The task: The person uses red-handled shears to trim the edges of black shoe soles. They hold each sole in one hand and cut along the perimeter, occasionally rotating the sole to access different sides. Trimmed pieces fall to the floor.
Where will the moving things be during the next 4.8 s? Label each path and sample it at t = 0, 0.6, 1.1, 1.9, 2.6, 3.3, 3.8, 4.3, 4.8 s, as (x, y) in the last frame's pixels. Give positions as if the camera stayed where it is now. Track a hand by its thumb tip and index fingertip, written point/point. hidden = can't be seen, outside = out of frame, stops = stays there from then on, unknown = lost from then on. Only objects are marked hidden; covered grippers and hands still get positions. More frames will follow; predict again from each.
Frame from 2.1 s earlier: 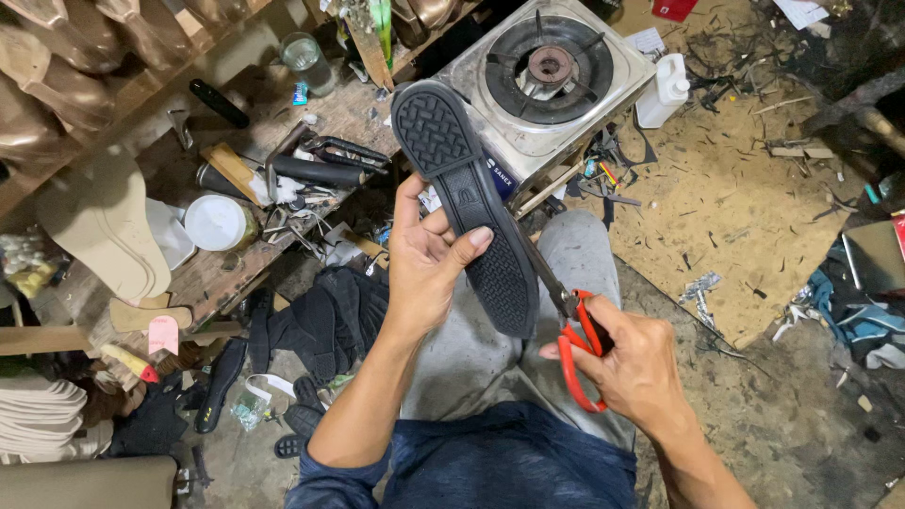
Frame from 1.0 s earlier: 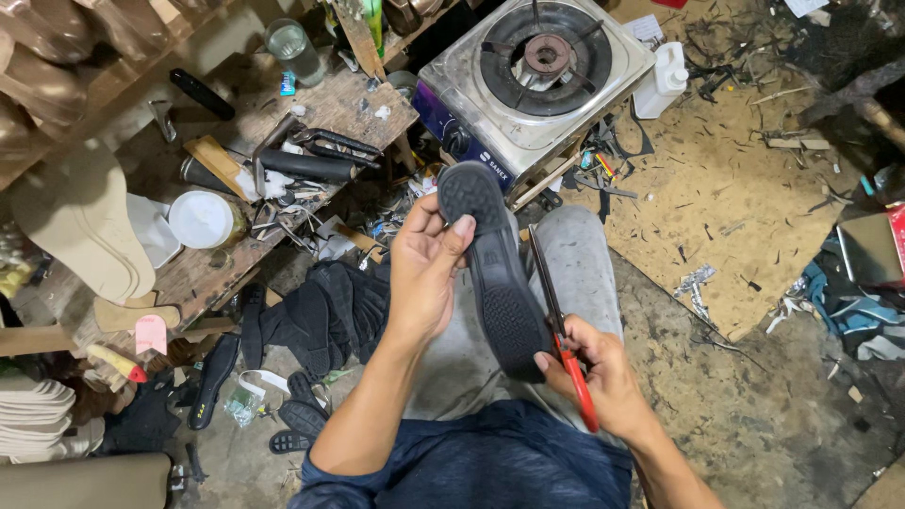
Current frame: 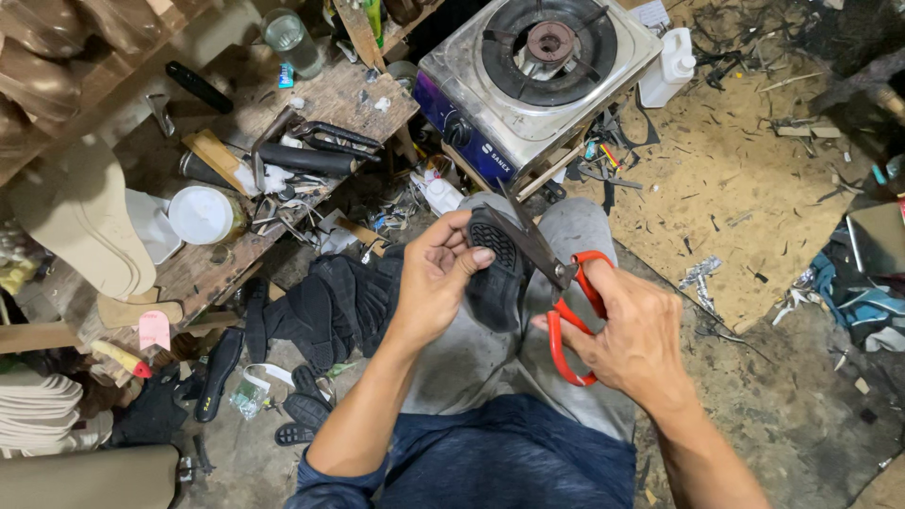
black rubber shoe sole: (495, 266) (474, 235) (473, 239) (467, 233) (469, 237) (434, 175) (448, 191) (438, 189) (425, 156)
red-handled shears: (561, 277) (577, 286) (577, 281) (588, 271) (577, 271) (613, 250) (584, 270) (551, 263) (556, 275)
left hand: (489, 253)/(489, 221) (461, 244)/(475, 208) (454, 243)/(476, 209) (439, 238)/(467, 216) (451, 235)/(466, 215) (410, 167)/(389, 151) (456, 207)/(437, 167) (471, 216)/(418, 161) (466, 212)/(420, 144)
right hand: (537, 318)/(583, 282) (573, 333)/(612, 293) (575, 327)/(620, 293) (590, 316)/(629, 280) (574, 322)/(622, 279) (597, 291)/(633, 264) (563, 308)/(584, 278) (529, 308)/(571, 259) (542, 324)/(583, 287)

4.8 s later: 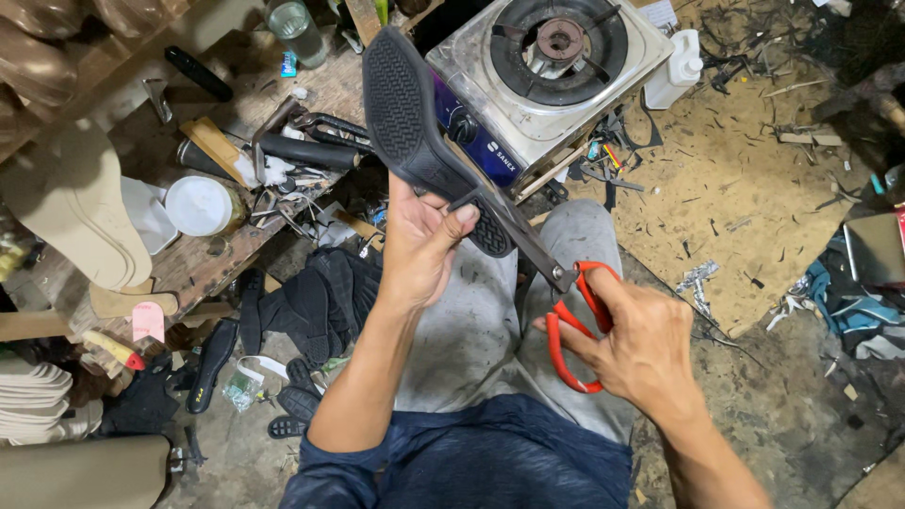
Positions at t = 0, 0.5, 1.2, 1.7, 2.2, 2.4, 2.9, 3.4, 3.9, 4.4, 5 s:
black rubber shoe sole: (431, 153) (446, 153) (460, 178) (464, 200) (483, 219) (480, 219) (478, 211) (468, 226) (479, 245) (480, 254) (483, 265)
left hand: (472, 211)/(426, 140) (486, 224)/(445, 143) (486, 224)/(444, 141) (481, 222)/(458, 168) (496, 238)/(475, 176) (491, 246)/(475, 182) (483, 248)/(471, 193) (456, 214)/(440, 158) (477, 233)/(467, 181) (477, 244)/(472, 194) (477, 245)/(479, 198)
right hand: (545, 326)/(587, 290) (555, 319)/(587, 291) (559, 322)/(577, 311) (550, 315)/(568, 288) (542, 304)/(576, 283) (542, 305)/(580, 288) (554, 303)/(572, 294) (549, 319)/(571, 292) (534, 319)/(575, 287) (538, 324)/(578, 288) (542, 324)/(582, 295)

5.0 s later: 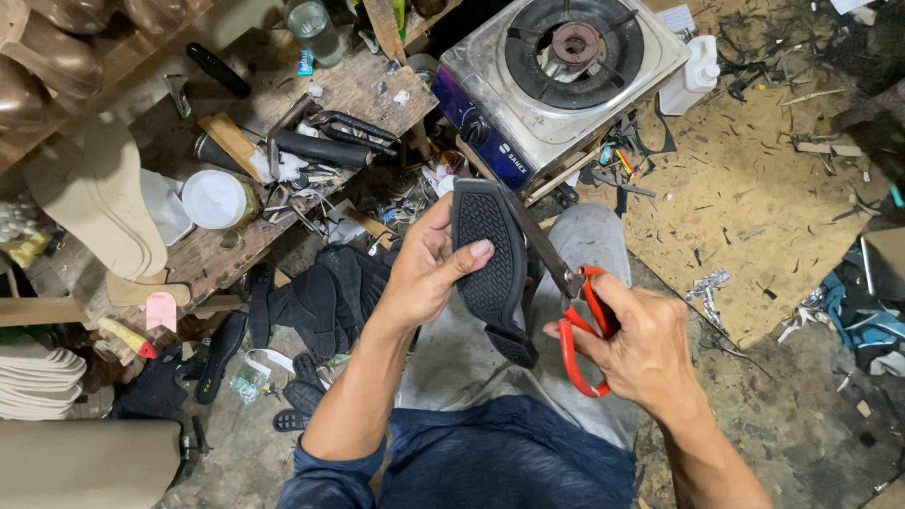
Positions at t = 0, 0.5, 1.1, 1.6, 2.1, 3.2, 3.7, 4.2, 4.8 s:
black rubber shoe sole: (492, 266) (492, 258) (491, 262) (488, 271) (488, 275) (449, 213) (439, 199) (445, 206) (455, 217)
red-handled shears: (571, 283) (573, 284) (608, 283) (612, 290) (614, 293) (557, 288) (561, 298) (562, 304) (554, 301)
left hand: (486, 246)/(490, 199) (485, 246)/(487, 201) (485, 249)/(488, 232) (486, 260)/(488, 237) (487, 270)/(493, 246) (493, 244)/(451, 197) (488, 245)/(440, 185) (475, 241)/(442, 187) (475, 241)/(449, 189)
right hand: (549, 327)/(590, 299) (553, 327)/(592, 307) (599, 335)/(645, 284) (607, 339)/(656, 290) (616, 342)/(656, 300) (531, 331)/(577, 289) (536, 339)/(579, 313) (544, 345)/(578, 324) (531, 344)/(570, 318)

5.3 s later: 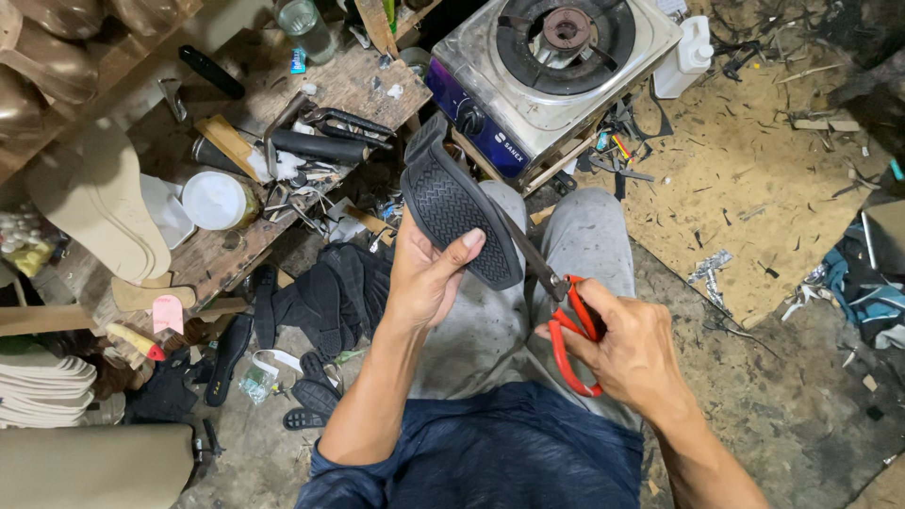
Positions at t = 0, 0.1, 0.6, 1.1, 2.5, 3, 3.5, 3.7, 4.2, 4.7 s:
black rubber shoe sole: (452, 206) (452, 200) (452, 203) (427, 176) (442, 184) (465, 204) (478, 236) (482, 242) (491, 239) (508, 251)
red-handled shears: (559, 288) (560, 286) (573, 287) (568, 299) (565, 294) (574, 286) (557, 293) (558, 292) (593, 268) (587, 267)
left hand: (476, 237)/(448, 179) (481, 240)/(454, 179) (466, 219)/(453, 178) (442, 187)/(416, 146) (474, 219)/(441, 159) (472, 210)/(450, 157) (480, 226)/(445, 168) (484, 226)/(456, 180) (502, 241)/(483, 200) (455, 209)/(464, 167)
right hand: (543, 332)/(575, 304) (545, 332)/(578, 303) (556, 325)/(586, 309) (551, 338)/(585, 311) (547, 335)/(582, 310) (559, 317)/(584, 294) (545, 331)/(573, 304) (552, 327)/(574, 303) (572, 291)/(573, 289) (551, 308)/(558, 287)

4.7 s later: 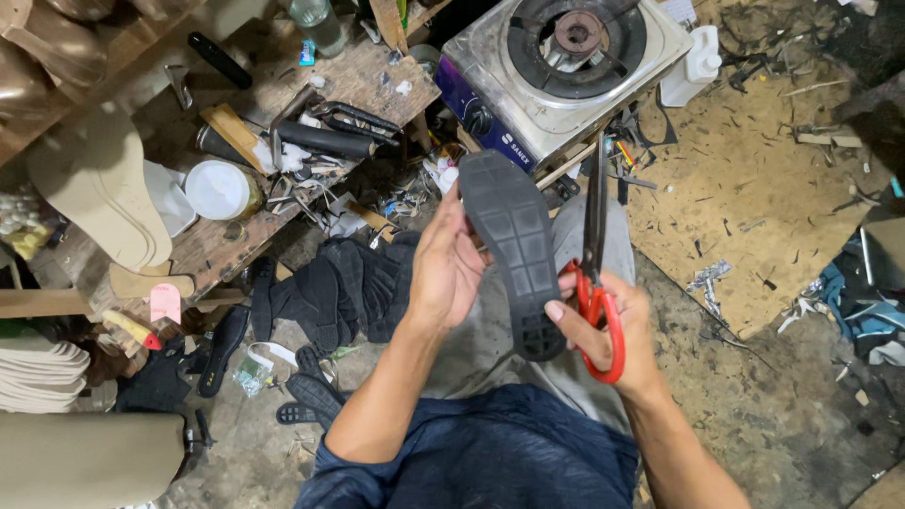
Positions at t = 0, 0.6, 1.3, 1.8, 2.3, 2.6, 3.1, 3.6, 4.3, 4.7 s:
black rubber shoe sole: (512, 252) (508, 243) (476, 275) (470, 280) (417, 169) (435, 176) (405, 195) (414, 198) (430, 199) (479, 204)
red-handled shears: (590, 271) (585, 278) (618, 251) (619, 254) (647, 225) (611, 249) (579, 269) (579, 266) (591, 259) (603, 244)
left hand: (461, 208)/(471, 166) (495, 229)/(486, 182) (471, 266)/(490, 205) (467, 268)/(487, 207) (375, 155)/(339, 128) (470, 228)/(458, 180) (468, 215)/(430, 186) (480, 221)/(453, 197) (492, 231)/(461, 200) (477, 208)/(452, 168)
right hand: (552, 310)/(560, 290) (563, 313)/(582, 299) (625, 296)/(674, 258) (630, 298)/(674, 261) (620, 272)/(676, 244) (590, 292)/(634, 263) (566, 311)/(612, 272) (569, 311)/(618, 277) (571, 300)/(614, 269) (564, 283)/(575, 269)

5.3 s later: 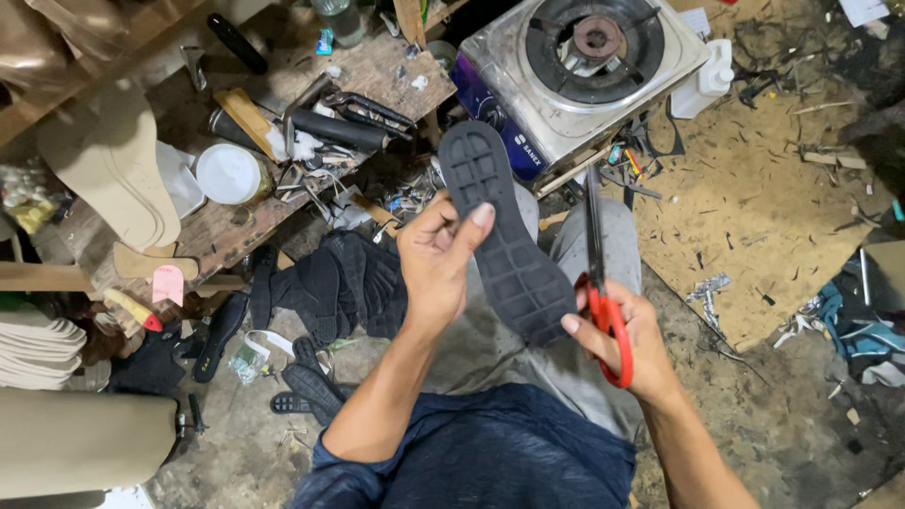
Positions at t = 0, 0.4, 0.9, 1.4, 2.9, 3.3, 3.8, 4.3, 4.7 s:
black rubber shoe sole: (502, 236) (505, 241) (487, 270) (475, 279) (548, 306) (488, 239) (433, 204) (501, 276) (422, 277)
red-handled shears: (597, 284) (619, 266) (629, 245) (634, 251) (669, 211) (641, 247) (654, 283) (589, 269) (748, 290)
left hand: (487, 213)/(484, 219) (500, 240)/(491, 243) (483, 268)/(464, 275) (476, 279)/(451, 284) (518, 350)/(530, 328) (446, 258)/(438, 238) (448, 219)/(426, 185) (507, 260)/(499, 236) (411, 237)/(406, 235)
right hand: (565, 321)/(576, 309) (589, 297)/(632, 270) (611, 279)/(683, 248) (637, 287)/(691, 255) (630, 260)/(634, 237) (587, 280)/(606, 267) (608, 299)/(623, 295) (550, 298)/(564, 288) (700, 275)/(704, 281)

